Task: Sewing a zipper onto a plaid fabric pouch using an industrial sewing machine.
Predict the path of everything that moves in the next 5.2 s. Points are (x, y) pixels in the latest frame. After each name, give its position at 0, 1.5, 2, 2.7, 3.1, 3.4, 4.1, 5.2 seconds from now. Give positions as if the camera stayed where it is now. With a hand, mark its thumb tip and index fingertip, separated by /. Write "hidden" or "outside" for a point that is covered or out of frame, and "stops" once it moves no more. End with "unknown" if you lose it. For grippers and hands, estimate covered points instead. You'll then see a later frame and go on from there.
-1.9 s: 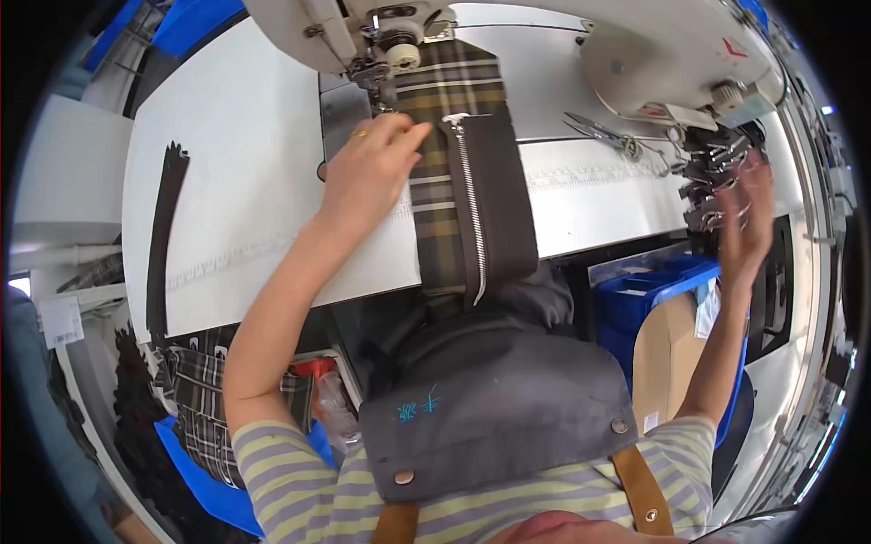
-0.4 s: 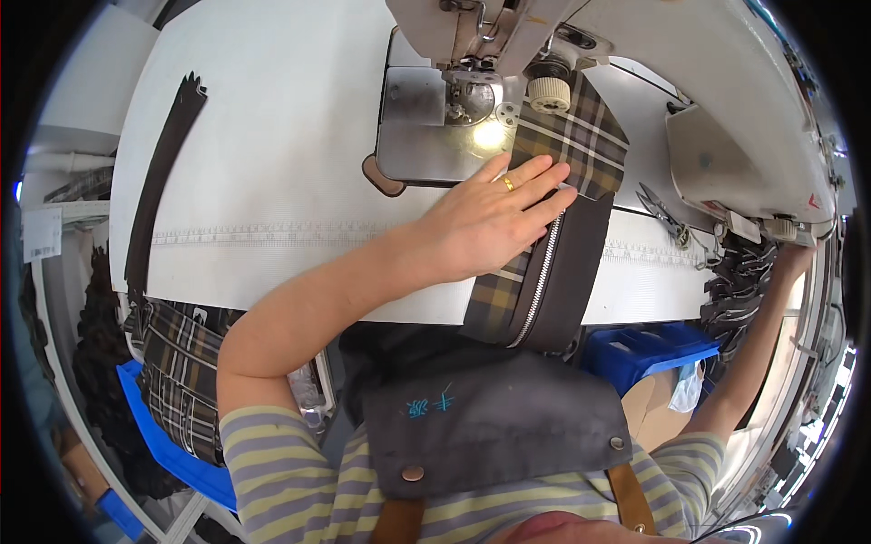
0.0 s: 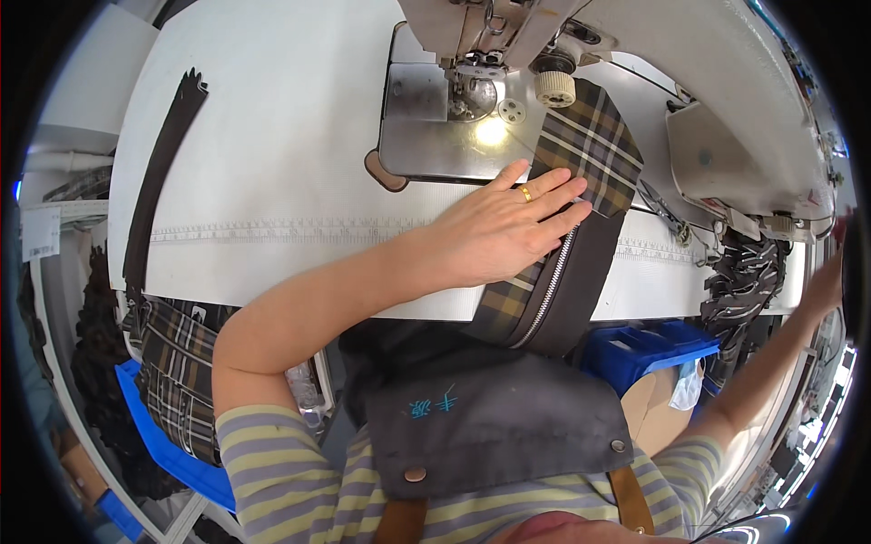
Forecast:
plaid fabric panel with zipper: (569, 224) (555, 213) (561, 211) (466, 190) stops
left hand: (551, 244)/(588, 206) (534, 190)/(544, 154) (541, 164)/(561, 124) (431, 94)/(435, 63) (421, 80)/(426, 51) (447, 147)/(450, 118) (453, 152)/(453, 119) (443, 156)/(448, 130)
right hand: (815, 215)/(823, 196) (575, 230)/(561, 206) (582, 249)/(572, 236) (502, 174)/(492, 162) (500, 159)/(483, 143) (495, 153)/(481, 139) (496, 156)/(483, 133) (486, 155)/(486, 137)

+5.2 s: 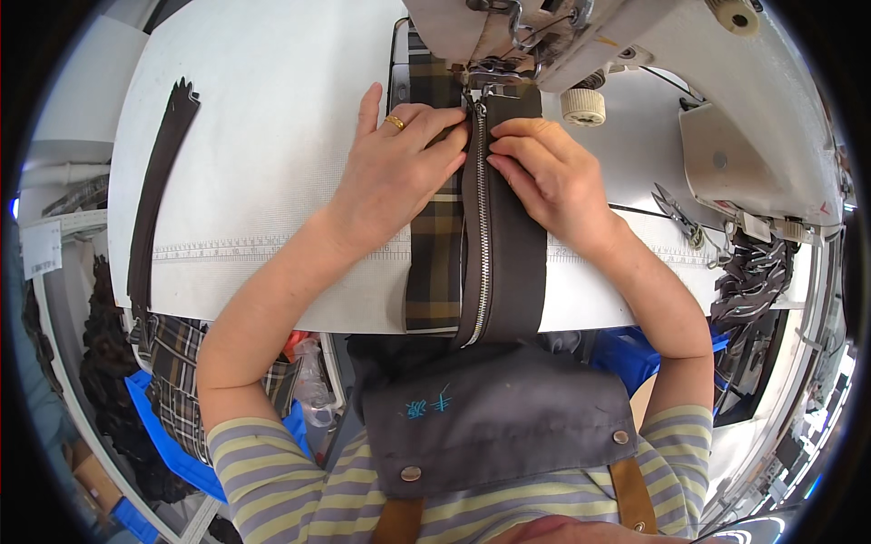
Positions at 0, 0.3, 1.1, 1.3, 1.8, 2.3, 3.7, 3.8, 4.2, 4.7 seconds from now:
plaid fabric panel with zipper: (476, 190) (477, 188) (473, 194) (474, 190) (476, 187) (482, 191) (470, 209) (471, 210) (472, 200) (489, 208)
dark brown fabric strip: hidden hidden hidden hidden hidden (158, 249) (340, 329) (341, 325) (369, 295) (429, 241)
left hand: (452, 161)/(457, 134) (448, 219)/(457, 191) (447, 152)/(459, 123) (446, 145)/(462, 123) (325, 117)/(324, 97) (211, 172)/(198, 148) (336, 337)/(358, 295) (309, 336)/(355, 289) (351, 256)/(381, 215) (420, 160)/(463, 127)
right hand: (498, 160)/(497, 142) (488, 167)/(482, 141) (480, 173)/(472, 137) (483, 175)/(475, 141) (497, 163)/(483, 130) (499, 162)/(484, 130) (483, 159)/(476, 132) (482, 160)/(475, 132) (485, 165)/(473, 136) (486, 166)/(484, 142)

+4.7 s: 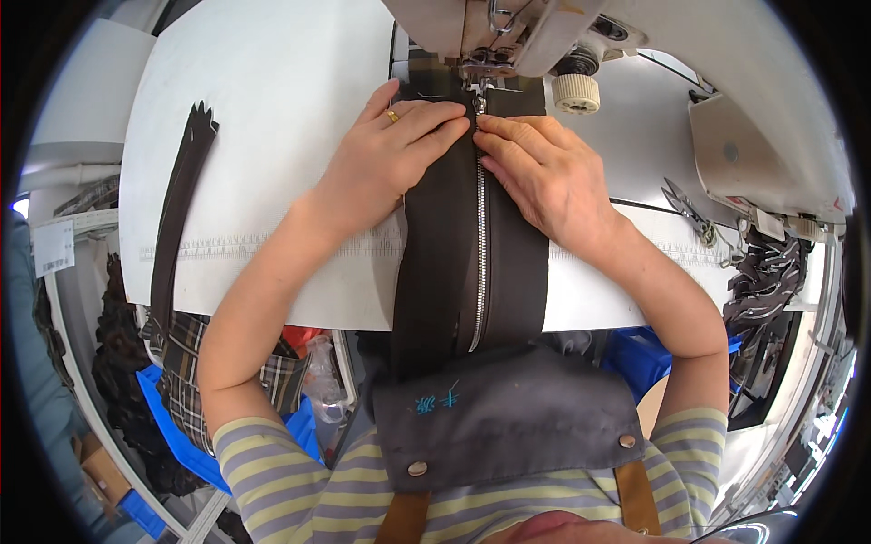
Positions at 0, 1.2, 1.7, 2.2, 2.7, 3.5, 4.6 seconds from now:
right hand: (490, 162)/(486, 137) (496, 166)/(489, 143) (496, 167)/(490, 143) (500, 161)/(504, 110) (488, 170)/(502, 108) (484, 177)/(506, 101) (847, 240)/(844, 225)

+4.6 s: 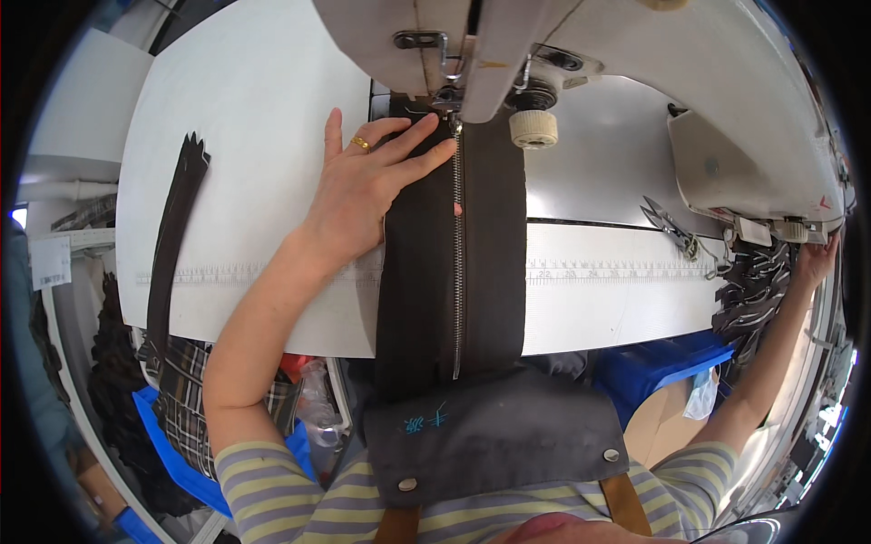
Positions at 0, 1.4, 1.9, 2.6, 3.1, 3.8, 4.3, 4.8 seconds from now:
left hand: (396, 185)/(450, 145) (415, 188)/(448, 143) (407, 182)/(450, 143) (413, 178)/(450, 141) (422, 181)/(450, 140) (406, 182)/(449, 142) (389, 188)/(456, 158) (380, 186)/(452, 153)
right hand: (839, 233)/(835, 219) (505, 134)/(492, 117) (530, 124)/(530, 116) (468, 106)/(474, 100) (469, 111)/(473, 112) (458, 130)/(460, 118) (466, 133)/(464, 121) (465, 130)/(467, 122)

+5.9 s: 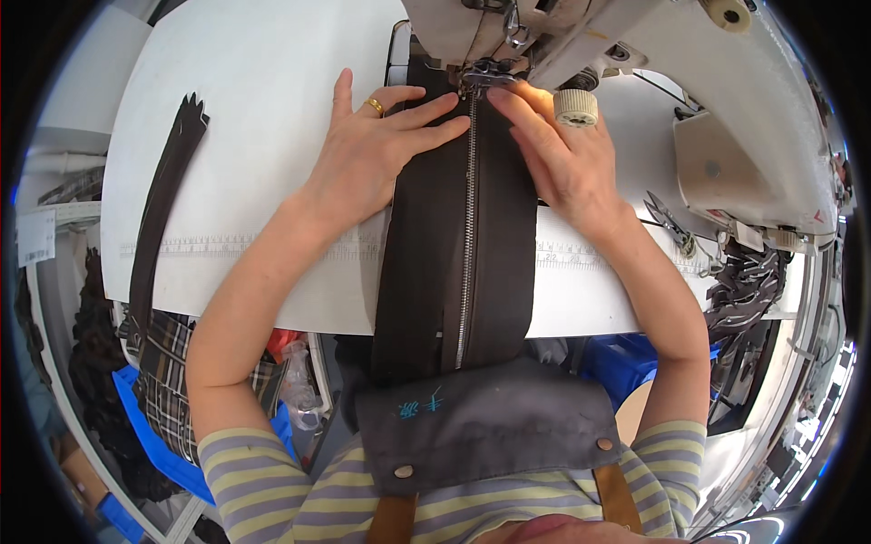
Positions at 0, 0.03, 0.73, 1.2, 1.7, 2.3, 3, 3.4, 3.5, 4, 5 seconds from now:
plaid fabric panel with zipper: (485, 211) (484, 211) (379, 193) (379, 181) (374, 168) (362, 176) (359, 170) (361, 169) (363, 167) (367, 161) (381, 184)
dark brown fabric strip: (422, 228) (422, 229) (333, 211) (333, 202) (326, 184) (318, 194) (310, 190) (313, 189) (317, 188) (317, 182) (333, 198)
cardboard box with lid: (634, 408) (634, 408) (634, 408) (689, 452) (665, 446) (661, 438) stops
light blue face mask: hidden hidden (730, 408) (730, 408) (730, 408) (722, 379) (714, 352) (692, 371) (659, 375) (656, 382) (642, 364)
left hand: (399, 142)/(461, 120) (401, 144)/(461, 119) (374, 125)/(408, 91) (373, 113)/(408, 81) (372, 108)/(400, 77) (362, 111)/(393, 79) (362, 108)/(392, 77) (362, 110)/(394, 76) (365, 109)/(398, 77) (369, 104)/(401, 75) (379, 105)/(414, 75)
right hand: (519, 132)/(496, 100) (521, 137)/(495, 105) (690, 372)/(689, 361) (666, 431)/(679, 412) (770, 416)/(796, 404) (694, 349)/(703, 347) (692, 338)/(693, 335) (669, 365)/(672, 355) (644, 375)/(647, 360) (661, 374)/(656, 372) (560, 504)/(568, 502)

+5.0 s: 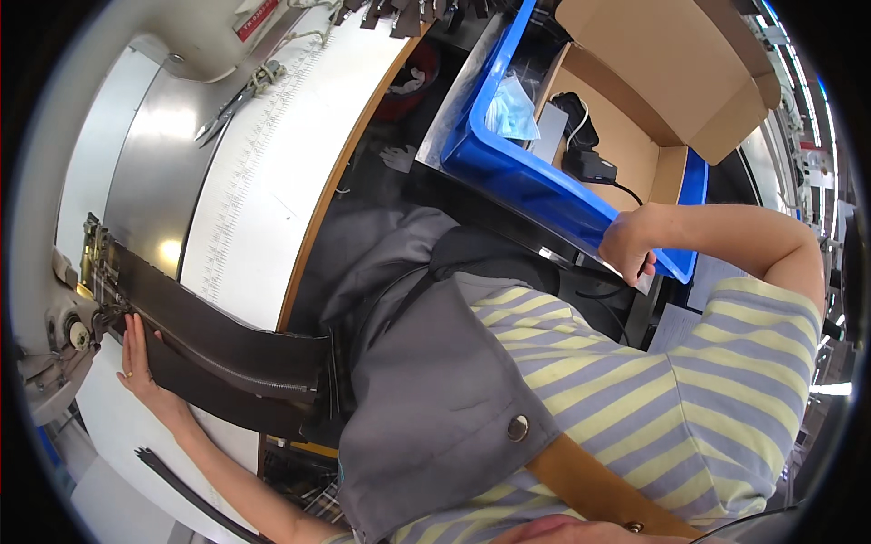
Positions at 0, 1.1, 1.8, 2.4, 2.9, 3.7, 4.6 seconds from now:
plaid fabric panel with zipper: (207, 351) (208, 343) (220, 302) (213, 307) (216, 307) (211, 323) (207, 333)
dark brown fabric strip: (207, 392) (209, 390) (225, 356) (227, 353) (227, 355) (222, 375) (210, 382)
left hand: (152, 341)/(134, 313) (151, 340)/(134, 313) (179, 326)/(152, 299) (178, 335)/(154, 299) (171, 336)/(150, 297) (279, 402)/(263, 380) (271, 412)/(252, 387)
right hand: (638, 281)/(643, 269) (599, 123)/(600, 124) (221, 247)/(212, 241) (174, 285)/(148, 295) (169, 277)/(147, 288) (302, 334)/(258, 356) (308, 343)/(268, 361)

